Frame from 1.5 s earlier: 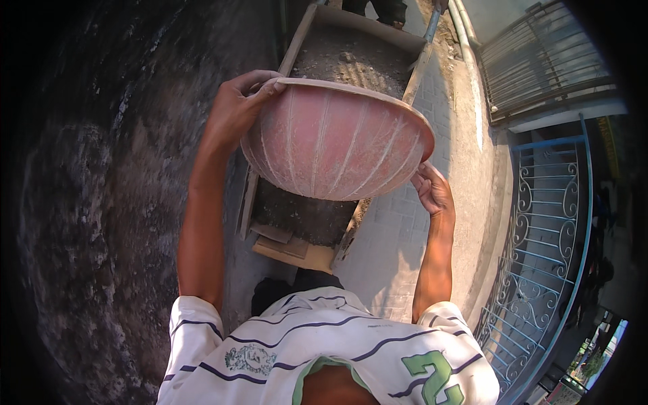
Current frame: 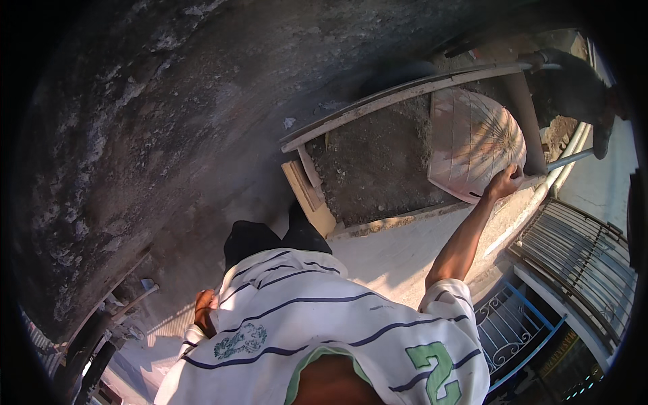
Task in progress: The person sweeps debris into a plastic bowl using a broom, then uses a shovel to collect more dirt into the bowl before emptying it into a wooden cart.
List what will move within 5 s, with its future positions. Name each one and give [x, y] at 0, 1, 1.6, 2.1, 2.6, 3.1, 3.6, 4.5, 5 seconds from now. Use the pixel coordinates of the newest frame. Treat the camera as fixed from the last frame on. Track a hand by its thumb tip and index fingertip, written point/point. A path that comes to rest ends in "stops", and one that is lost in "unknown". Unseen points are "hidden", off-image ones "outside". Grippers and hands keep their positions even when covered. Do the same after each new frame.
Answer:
pink plastic bowl: [474, 145] [416, 190] stops
stick broom with wooden handle: hidden [233, 267] [233, 267] [238, 261] [187, 302] [184, 309] [171, 325] [147, 335] [136, 342]
hoe-like shovel with wooden handle: hidden [141, 282] [141, 282] [141, 282] [141, 282] [141, 282] [141, 282] [144, 339] [154, 358]
left hand: [210, 289]/[213, 289] [266, 326]/[266, 323] [247, 335]/[248, 331] [293, 353]/[298, 352] [265, 373]/[270, 371] [232, 374]/[236, 372] [137, 326]/[132, 323] [146, 368]/[146, 369] [154, 378]/[154, 380]
right hand: [515, 163]/[516, 166] [297, 204]/[299, 205] [220, 285]/[223, 283] [232, 261]/[237, 261] [184, 314]/[187, 310] [186, 316]/[188, 317] [173, 328]/[174, 329] [152, 341]/[153, 342] [138, 343]/[138, 343]

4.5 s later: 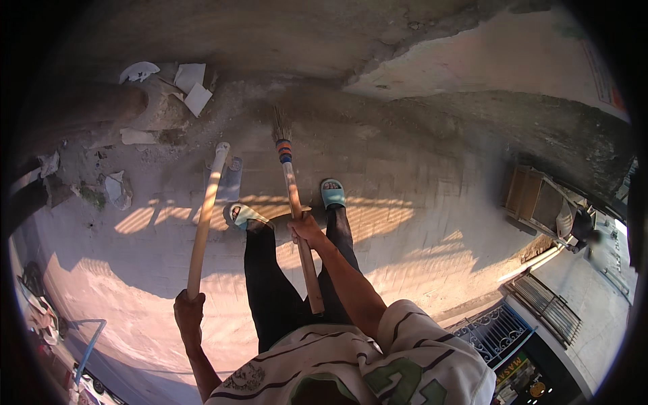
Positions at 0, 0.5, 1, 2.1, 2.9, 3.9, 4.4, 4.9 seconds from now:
stick broom with wooden handle: [295, 202] [258, 203] hidden hidden hidden hidden hidden hidden
hoe-like shovel with wooden handle: [208, 208] [168, 263] [176, 251] [275, 246] [380, 190] [222, 274] [176, 298] [165, 274]
left hand: [203, 297]/[198, 300] [177, 324]/[177, 330] [177, 301]/[182, 307] [273, 265]/[286, 267] [393, 197]/[403, 193] [205, 308]/[216, 303] [164, 320]/[168, 318] [155, 299]/[159, 302]
right hand: [289, 224]/[294, 227] [249, 206]/[253, 208] unknown

